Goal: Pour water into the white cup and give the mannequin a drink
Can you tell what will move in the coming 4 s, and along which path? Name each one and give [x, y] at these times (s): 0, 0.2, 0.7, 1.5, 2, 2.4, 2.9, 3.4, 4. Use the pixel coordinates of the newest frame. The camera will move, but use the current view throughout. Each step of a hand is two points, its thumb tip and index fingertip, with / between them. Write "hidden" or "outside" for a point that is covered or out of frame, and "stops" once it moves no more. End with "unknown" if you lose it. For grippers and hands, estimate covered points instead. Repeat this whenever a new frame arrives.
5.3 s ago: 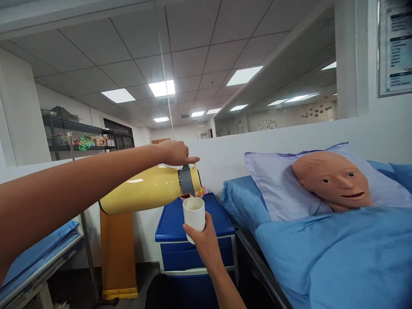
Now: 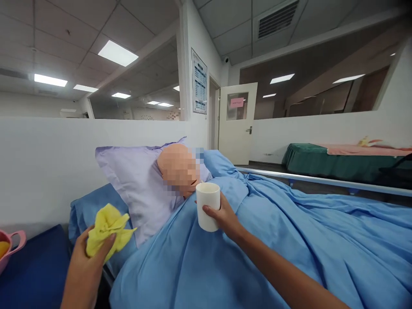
yellow cloth: [109, 232] [151, 213] [178, 208] [180, 208] stops
left hand: [110, 235]/[97, 226] [156, 212]/[149, 207] [179, 202]/[174, 196] [181, 204]/[177, 198] stops

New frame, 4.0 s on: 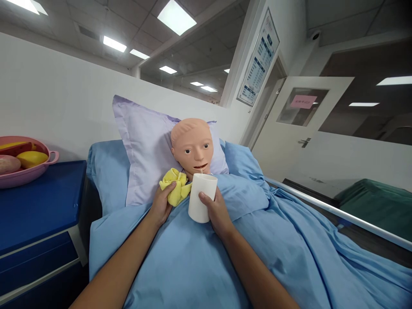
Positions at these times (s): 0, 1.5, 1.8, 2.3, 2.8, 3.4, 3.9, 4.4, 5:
white cup: [202, 197] [201, 199] [201, 200] [202, 202] [210, 201] [226, 192] stops
yellow cloth: [176, 186] [175, 187] [175, 187] [175, 188] [175, 187] [208, 170] [206, 174] [199, 179] [201, 172]
left hand: [178, 181]/[178, 175] [177, 182]/[179, 174] [177, 182]/[178, 174] [177, 183]/[178, 176] [181, 183]/[176, 177] [219, 180]/[220, 175] [211, 188]/[217, 183] [204, 192]/[210, 191] [206, 183]/[212, 181]
right hand: [198, 192]/[200, 181] [195, 196]/[198, 183] [196, 196]/[199, 184] [196, 198]/[201, 185] [202, 196]/[209, 184] [227, 182]/[229, 180] [223, 183]/[227, 180] stops

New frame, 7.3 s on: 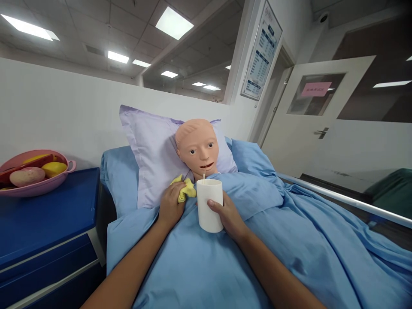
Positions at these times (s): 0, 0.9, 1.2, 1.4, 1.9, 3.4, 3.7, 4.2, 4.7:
white cup: [210, 205] [210, 206] [210, 206] [210, 206] [212, 206] [226, 198] stops
yellow cloth: [185, 188] [185, 188] [185, 188] [185, 189] [185, 188] [205, 163] [206, 160] [200, 177] [205, 165]
left hand: [183, 194]/[186, 186] [184, 194]/[186, 186] [183, 194]/[186, 186] [183, 194]/[186, 186] [183, 195]/[185, 186] [220, 179]/[224, 177] [222, 174]/[222, 173] [207, 186]/[219, 186] [218, 179]/[221, 182]
right hand: [206, 199]/[203, 189] [206, 199]/[203, 189] [206, 198]/[203, 189] [205, 199]/[203, 190] [207, 198]/[205, 188] [224, 189]/[227, 182] stops

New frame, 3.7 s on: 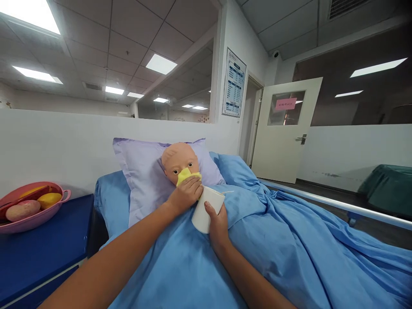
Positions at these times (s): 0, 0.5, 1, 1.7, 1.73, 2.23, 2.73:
yellow cloth: [187, 178] [183, 193] [187, 182] [187, 179] [186, 179] [73, 213] outside
left hand: [201, 189]/[203, 187] [190, 200]/[201, 200] [198, 193]/[202, 195] [201, 189]/[202, 189] [200, 191]/[201, 191] [57, 230]/[79, 213] outside

